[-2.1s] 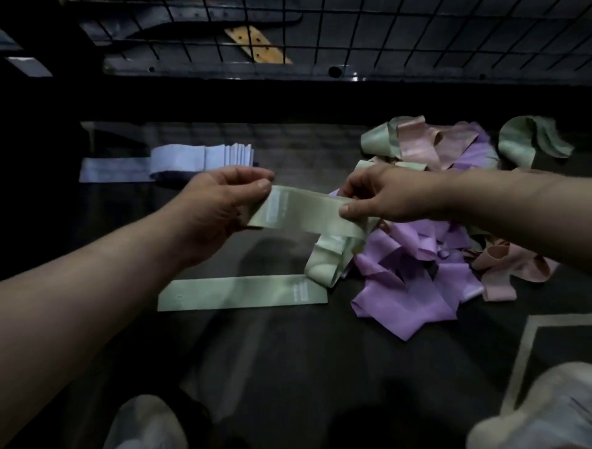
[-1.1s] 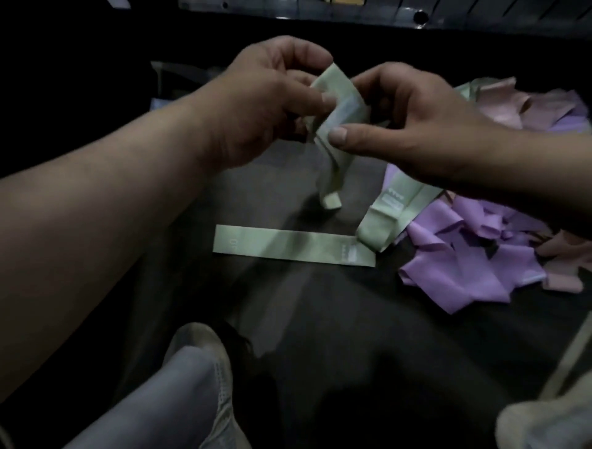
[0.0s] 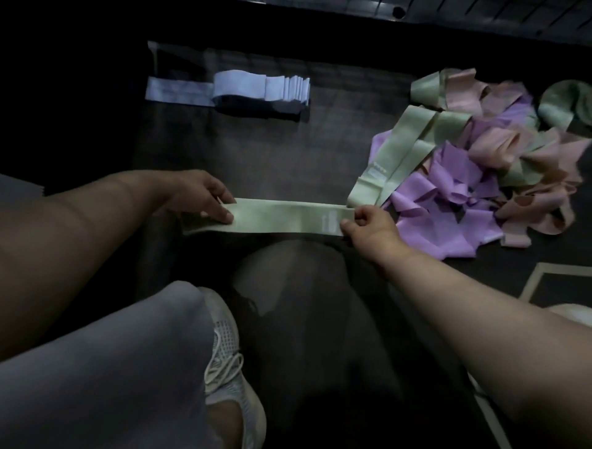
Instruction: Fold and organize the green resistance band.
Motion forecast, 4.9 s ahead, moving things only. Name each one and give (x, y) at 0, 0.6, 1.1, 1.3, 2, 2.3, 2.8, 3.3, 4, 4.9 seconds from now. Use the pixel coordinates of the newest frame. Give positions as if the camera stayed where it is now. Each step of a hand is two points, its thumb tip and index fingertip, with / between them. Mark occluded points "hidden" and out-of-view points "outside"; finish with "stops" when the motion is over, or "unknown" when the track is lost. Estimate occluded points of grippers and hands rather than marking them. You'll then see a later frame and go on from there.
green resistance band: (276, 218) (286, 209) (287, 210) (284, 212) (286, 219) (286, 173) (278, 192) (275, 204) (278, 209) (278, 209)
green resistance band: (284, 223) (284, 223) (284, 223) (284, 223) (286, 197) (287, 184) hidden hidden hidden hidden
green resistance band: (400, 153) (400, 153) (400, 153) (400, 153) (400, 153) (400, 153) (400, 153) (400, 153) (387, 112) hidden
left hand: (230, 223)/(234, 212) (242, 205)/(245, 193) (243, 213)/(247, 189) (230, 197)/(242, 196) (231, 218)/(232, 203) (214, 197)/(219, 186) (216, 195)/(212, 195) (222, 199)/(210, 205) (298, 149)/(298, 145) unknown
right hand: (342, 221)/(346, 222) (351, 219)/(353, 206) (349, 225)/(351, 193) (353, 221)/(353, 205) (350, 228)/(356, 218) (355, 207)/(354, 202) (347, 210)/(348, 204) (338, 205)/(354, 200) (388, 138)/(382, 125) unknown

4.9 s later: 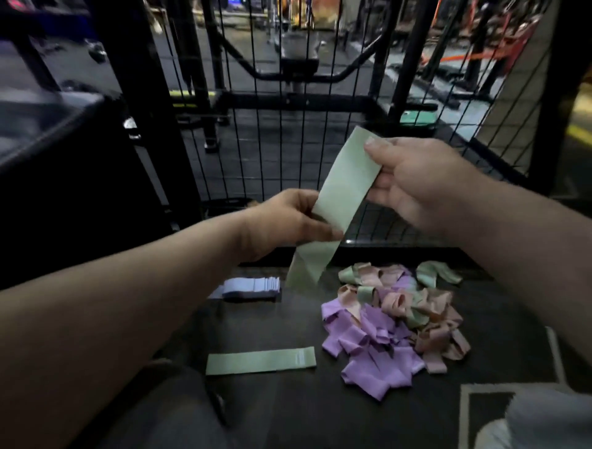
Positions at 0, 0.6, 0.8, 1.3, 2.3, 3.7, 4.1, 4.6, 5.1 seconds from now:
green resistance band: (338, 199) (391, 210) (359, 209) (375, 209) (276, 298) (264, 362) stops
green resistance band: (366, 294) (366, 294) (366, 294) (366, 294) (366, 294) (366, 294) (366, 294) (366, 294) (373, 283)
left hand: (336, 242)/(339, 229) (298, 249)/(294, 236) (261, 225)/(259, 226) (261, 213)/(271, 203) (206, 294)/(209, 291) (216, 380)/(221, 355) (253, 360)/(246, 339) (347, 311)/(346, 299) (383, 282)/(376, 280)
right hand: (369, 143)/(359, 149) (495, 157)/(480, 155) (461, 182)/(451, 182) (490, 205)/(470, 205) (345, 313)/(343, 309) (310, 363)/(306, 345) (335, 343)/(336, 324) (366, 305)/(369, 295) (370, 280)/(379, 273)

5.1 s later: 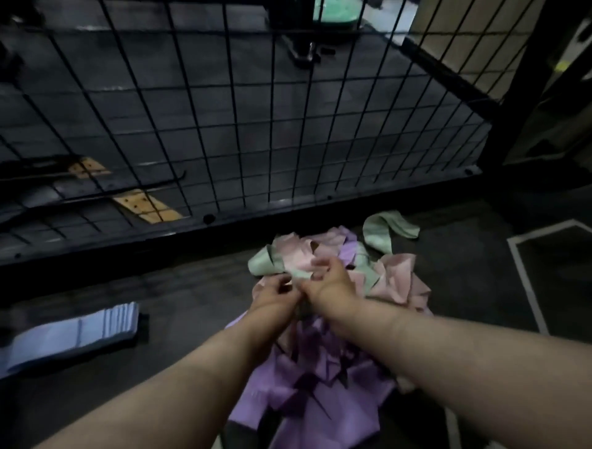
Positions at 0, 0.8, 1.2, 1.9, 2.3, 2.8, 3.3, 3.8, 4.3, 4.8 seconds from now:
green resistance band: (301, 280) (296, 284) (283, 287) (276, 292) (250, 294) (172, 379) (139, 348) outside outside outside
left hand: (314, 288)/(303, 280) (284, 342)/(289, 314) (251, 333)/(254, 326) (230, 348)/(228, 323) (174, 341)/(178, 307) (97, 360)/(108, 332) (140, 413)/(171, 366) outside outside outside
right hand: (294, 280)/(308, 262) (330, 223)/(314, 220) (330, 225)/(317, 222) (334, 268)/(336, 258) (315, 270)/(304, 261) (233, 347)/(221, 339) (104, 318)/(106, 324) (213, 424)/(205, 432) outside outside/(204, 425)

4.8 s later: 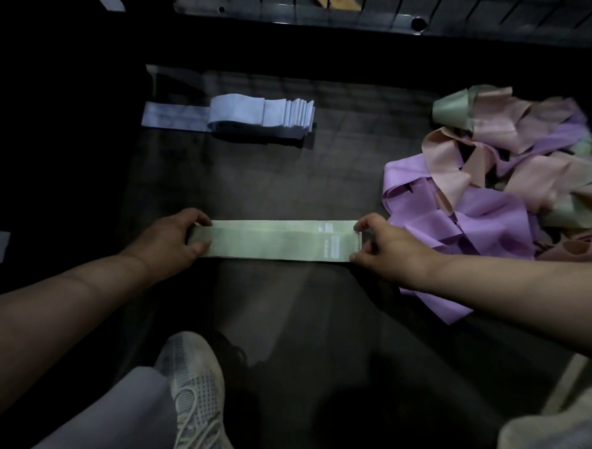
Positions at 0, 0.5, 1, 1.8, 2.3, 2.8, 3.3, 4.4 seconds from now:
green resistance band: (276, 244) (277, 241) (277, 246) (269, 233) (272, 232) (264, 232) (287, 233) (287, 233)
green resistance band: (453, 108) (453, 108) (453, 108) (453, 108) (453, 108) (453, 108) (453, 108) (455, 144)
left hand: (210, 244)/(210, 226) (211, 272)/(216, 219) (209, 236)/(189, 218) (190, 229)/(194, 220) (199, 253)/(205, 213) (191, 258)/(199, 216) (281, 201)/(261, 178) (457, 139)/(473, 124)
right hand: (351, 257)/(356, 230) (339, 258)/(338, 224) (355, 238)/(371, 226) (343, 227)/(353, 221) (342, 249)/(340, 217) (341, 247)/(340, 219) (426, 177)/(429, 166) (467, 149)/(483, 112)

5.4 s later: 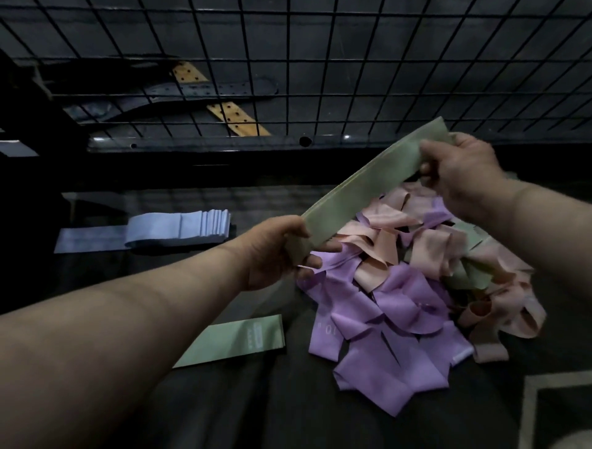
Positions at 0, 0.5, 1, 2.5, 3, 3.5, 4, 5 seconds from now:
green resistance band: (368, 185) (353, 204) (348, 223) (279, 247) (213, 333) (215, 335) (223, 334) (222, 333)
left hand: (311, 239)/(333, 240) (282, 235)/(288, 231) (271, 241)/(280, 226) (248, 309)/(253, 306) (124, 359)/(125, 351) (129, 359)/(133, 347) (136, 390)/(143, 340) (99, 358)/(94, 341)
right hand: (420, 145)/(427, 141) (426, 174)/(422, 167) (436, 218)/(422, 189) (306, 197)/(303, 193) (270, 336)/(265, 315) (263, 343)/(258, 316) (260, 355)/(258, 321) (278, 332)/(290, 330)

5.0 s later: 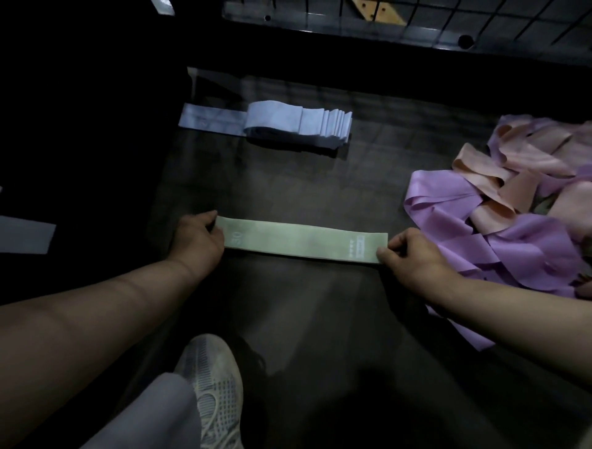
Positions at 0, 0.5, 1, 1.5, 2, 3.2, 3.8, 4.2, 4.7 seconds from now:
green resistance band: (301, 241) (304, 242) (302, 243) (311, 251) stops
green resistance band: hidden hidden hidden outside outside (574, 230) outside outside outside
bunch of purple and pink bands: (495, 227) (495, 227) (495, 227) (495, 227) (475, 221) (529, 209) (507, 200) (479, 221) (568, 151)
left hand: (218, 225)/(211, 212) (241, 256)/(251, 215) (241, 260)/(249, 223) (269, 252)/(268, 214) (437, 226)/(453, 187) (550, 194)/(529, 179) (499, 222)/(488, 197) (465, 253)/(470, 241) outside
right hand: (378, 247)/(389, 248) (362, 272)/(357, 232) (355, 264)/(359, 234) (370, 247)/(372, 225) (503, 248)/(489, 235) outside/(589, 221) outside outside outside

